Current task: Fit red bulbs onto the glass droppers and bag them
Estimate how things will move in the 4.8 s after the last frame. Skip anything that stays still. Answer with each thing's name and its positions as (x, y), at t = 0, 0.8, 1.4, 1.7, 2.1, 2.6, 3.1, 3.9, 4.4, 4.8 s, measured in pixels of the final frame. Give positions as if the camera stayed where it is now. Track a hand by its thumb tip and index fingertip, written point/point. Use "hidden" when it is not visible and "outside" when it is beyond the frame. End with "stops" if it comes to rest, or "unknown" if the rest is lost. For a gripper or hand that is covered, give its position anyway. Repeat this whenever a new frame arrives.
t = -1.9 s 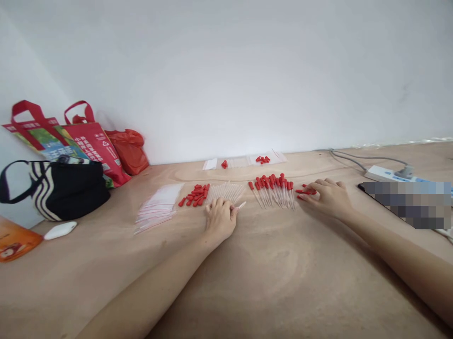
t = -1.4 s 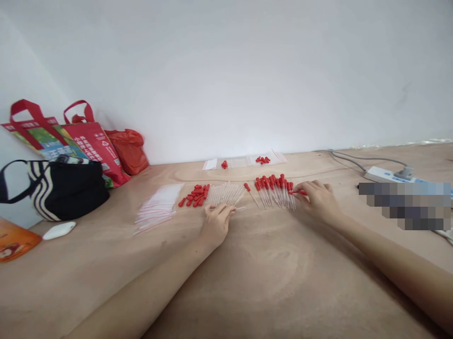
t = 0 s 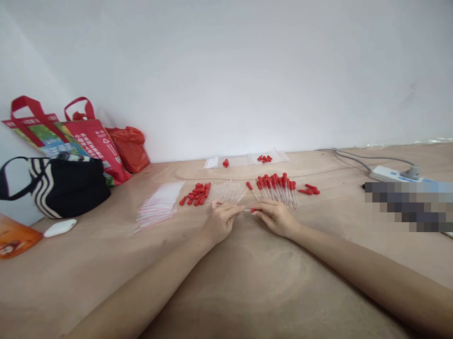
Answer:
red rubber bulb: (256, 211) (257, 215) (256, 217) (261, 209) (271, 168) (257, 178) hidden hidden hidden hidden
glass dropper tube: (246, 211) (245, 216) (247, 217) (249, 213) (260, 187) hidden hidden hidden hidden hidden
red rubber bulb: (305, 191) (305, 191) (305, 191) (305, 191) (305, 191) (305, 191) (304, 192) (287, 193) (263, 193) (258, 204)
left hand: (236, 211)/(245, 212) (237, 216)/(246, 217) (244, 216)/(249, 218) (247, 214)/(245, 216) (243, 212)/(242, 207) (240, 211)/(239, 208) (245, 199)/(244, 196) (244, 197)/(241, 194) (243, 196)/(240, 198) (236, 208)/(239, 209)
right hand: (255, 213)/(248, 211) (254, 219)/(250, 218) (253, 220)/(249, 218) (258, 214)/(257, 210) (266, 169)/(265, 165) (253, 179)/(254, 177) (302, 193)/(305, 191) (286, 195)/(285, 194) (262, 195)/(259, 193) (257, 208)/(253, 206)

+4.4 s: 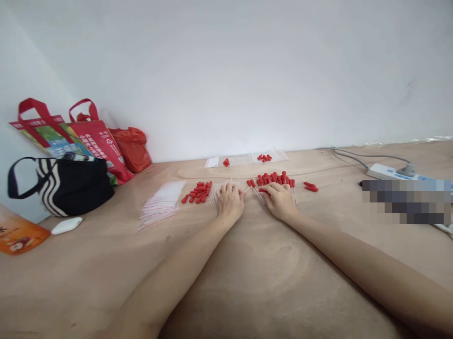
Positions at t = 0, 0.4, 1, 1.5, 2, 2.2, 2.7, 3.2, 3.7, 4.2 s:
red rubber bulb: (263, 190) (258, 200) (258, 204) (257, 210) (257, 211) (256, 211) (254, 210) (269, 170) (254, 174) hidden
glass dropper tube: hidden (243, 203) (247, 206) (249, 210) (248, 212) (249, 213) (248, 212) (258, 187) hidden hidden
left hand: (243, 194)/(240, 196) (237, 205)/(240, 206) (240, 207)/(246, 208) (239, 209)/(247, 211) (240, 212)/(247, 215) (240, 213)/(247, 216) (245, 211)/(250, 213) (239, 198)/(240, 196) (242, 192)/(240, 190) (242, 190)/(241, 191)
right hand: (262, 193)/(259, 191) (257, 205)/(253, 203) (255, 210)/(252, 208) (256, 214)/(253, 212) (254, 216)/(253, 214) (253, 216)/(252, 215) (252, 214)/(250, 211) (267, 170)/(265, 166) (251, 176)/(250, 175) (289, 176)/(290, 177)

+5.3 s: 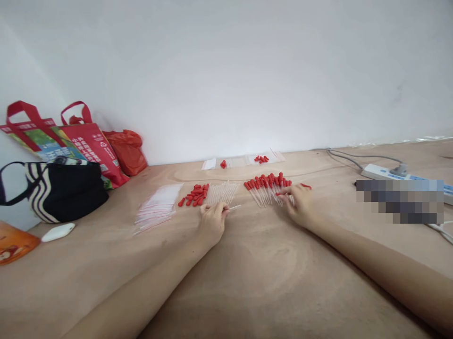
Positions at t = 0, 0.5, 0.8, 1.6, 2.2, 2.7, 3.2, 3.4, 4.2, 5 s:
red rubber bulb: (282, 192) (250, 206) (251, 206) (251, 212) (252, 215) (249, 218) (253, 212) (254, 206) (261, 175) hidden
glass dropper tube: (233, 207) (238, 207) (241, 208) (243, 212) (244, 215) (243, 219) (245, 216) (244, 212) hidden hidden
left hand: (227, 209)/(229, 211) (232, 210)/(236, 211) (233, 211)/(239, 211) (230, 214)/(243, 213) (234, 218)/(243, 218) (236, 217)/(244, 220) (240, 215)/(244, 218) (241, 212)/(245, 210) (236, 195)/(232, 194) (236, 193)/(233, 194)
right hand: (282, 197)/(280, 195) (253, 209)/(247, 209) (252, 210)/(249, 211) (252, 215)/(245, 213) (250, 219)/(245, 217) (248, 222)/(245, 221) (251, 219)/(246, 219) (250, 211)/(247, 206) (258, 175)/(260, 173) (302, 186)/(303, 184)

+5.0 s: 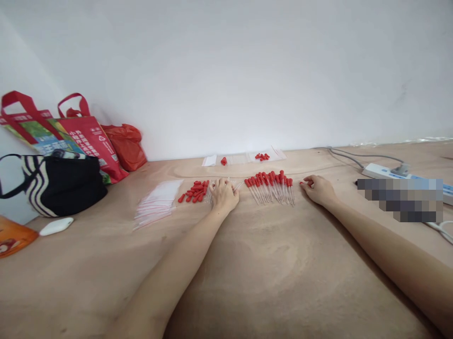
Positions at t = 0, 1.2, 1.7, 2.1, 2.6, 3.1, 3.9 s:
red rubber bulb: (308, 183) (262, 200) (251, 202) (252, 204) (252, 208) (250, 215) (250, 217)
glass dropper tube: hidden (233, 203) (237, 205) (239, 205) (242, 210) (243, 214) (243, 218)
left hand: (236, 190)/(233, 191) (229, 203)/(230, 205) (230, 206)/(234, 207) (232, 208)/(236, 207) (231, 211)/(241, 211) (230, 214)/(239, 216) (237, 216)/(241, 220)
right hand: (302, 184)/(303, 182) (266, 202)/(259, 197) (250, 208)/(246, 206) (250, 209)/(245, 207) (251, 212)/(246, 211) (251, 218)/(245, 216) (248, 221)/(246, 219)

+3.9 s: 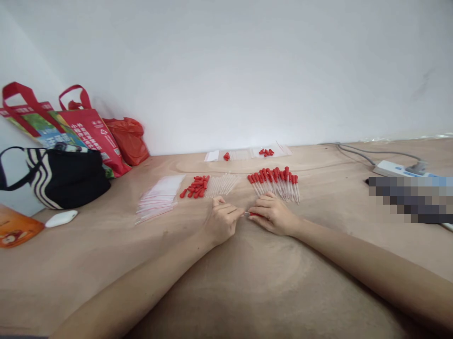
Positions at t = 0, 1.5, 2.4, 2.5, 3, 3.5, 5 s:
pile of red bulbs: (196, 186) (196, 186) (221, 184) (225, 184) stops
red rubber bulb: hidden hidden (185, 189) (185, 189) hidden hidden (236, 200)
left hand: (239, 213)/(243, 217) (230, 199)/(228, 198) (227, 185)/(224, 179) (232, 186)/(229, 179) (198, 179)/(198, 176) (195, 187)/(193, 179) (243, 203)/(243, 200)
right hand: (251, 218)/(249, 216) (238, 184)/(240, 183) (247, 191)/(247, 185) (249, 192)/(249, 186) (261, 194)/(257, 190) (283, 200)/(275, 192) (257, 205)/(252, 203)

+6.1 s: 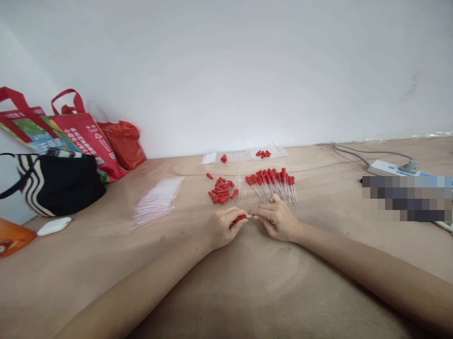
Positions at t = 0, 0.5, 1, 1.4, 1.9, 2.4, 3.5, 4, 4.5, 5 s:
red rubber bulb: (239, 218) (275, 178) (282, 174) hidden hidden hidden hidden hidden hidden hidden
red rubber bulb: (210, 176) (210, 176) (206, 176) (205, 174) (193, 178) (229, 202) (243, 210) (246, 214) stops
glass dropper tube: hidden hidden hidden hidden hidden (257, 193) (255, 209) (255, 211) (255, 212) (254, 216)
left hand: (246, 220)/(248, 219) (213, 188)/(214, 184) (210, 175)/(212, 173) (207, 176)/(207, 173) (199, 177)/(198, 177) (231, 202)/(235, 199) (246, 212)/(249, 213) (248, 216)/(251, 217) stops
right hand: (258, 216)/(251, 218) (273, 183)/(270, 182) (277, 176)/(280, 172) (248, 184)/(251, 186) (245, 191)/(247, 188) (261, 196)/(261, 198) (267, 210)/(258, 210) (272, 209)/(257, 210) (271, 212)/(260, 213) (261, 214)/(264, 223)

